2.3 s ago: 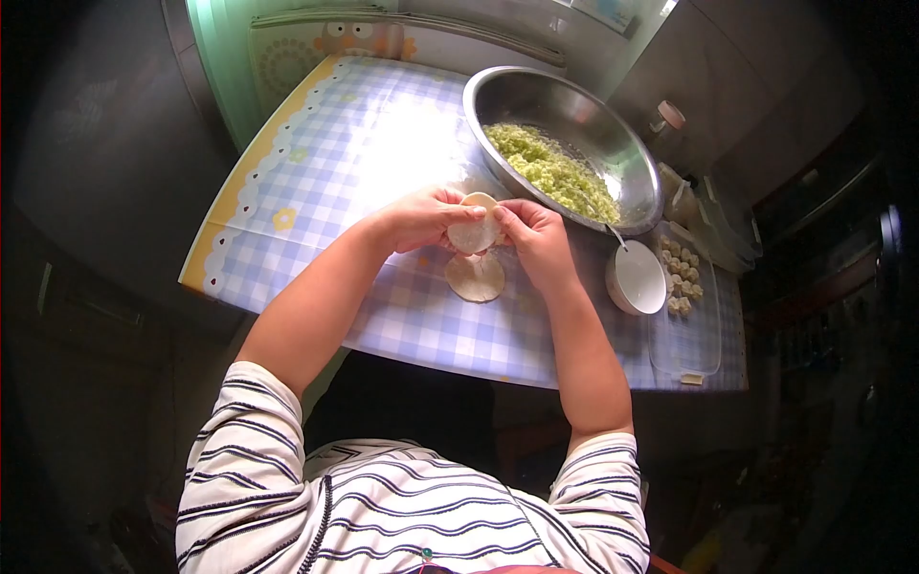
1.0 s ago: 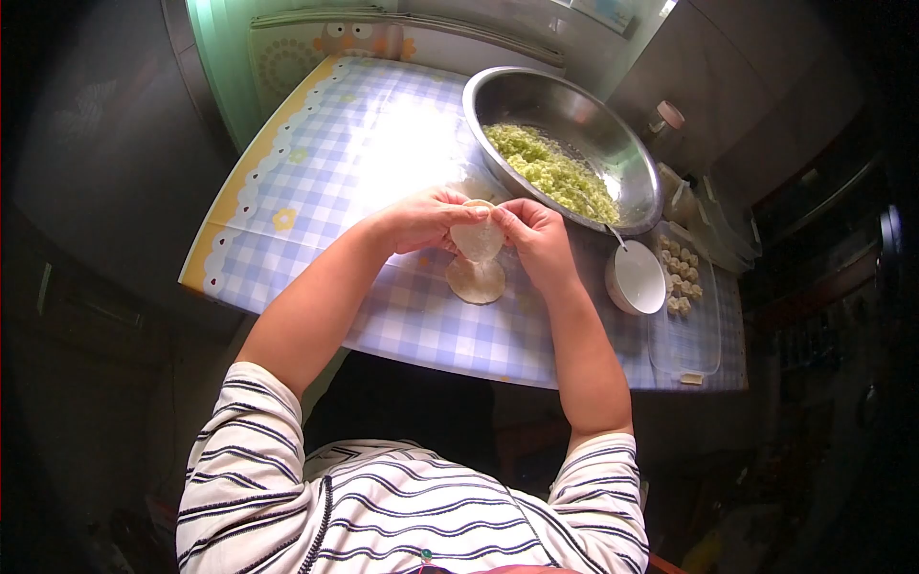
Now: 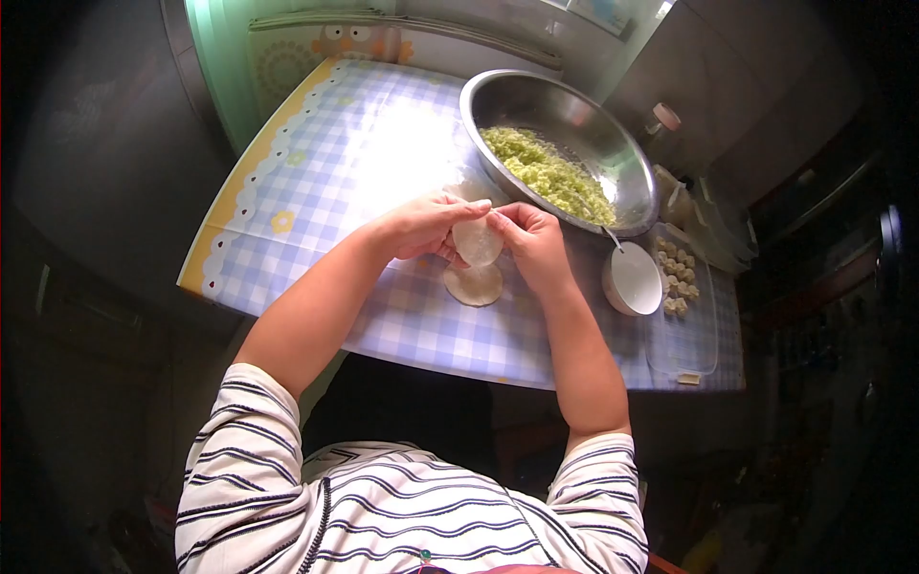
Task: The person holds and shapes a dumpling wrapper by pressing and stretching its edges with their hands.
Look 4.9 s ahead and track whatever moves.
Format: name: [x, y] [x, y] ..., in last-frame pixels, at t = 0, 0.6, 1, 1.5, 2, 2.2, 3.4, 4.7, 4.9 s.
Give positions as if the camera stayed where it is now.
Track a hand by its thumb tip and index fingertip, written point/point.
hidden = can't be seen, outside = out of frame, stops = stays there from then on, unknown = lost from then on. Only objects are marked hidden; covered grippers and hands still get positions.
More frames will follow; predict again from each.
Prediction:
left hand: [487, 208]/[493, 228] [485, 229]/[489, 234] stops

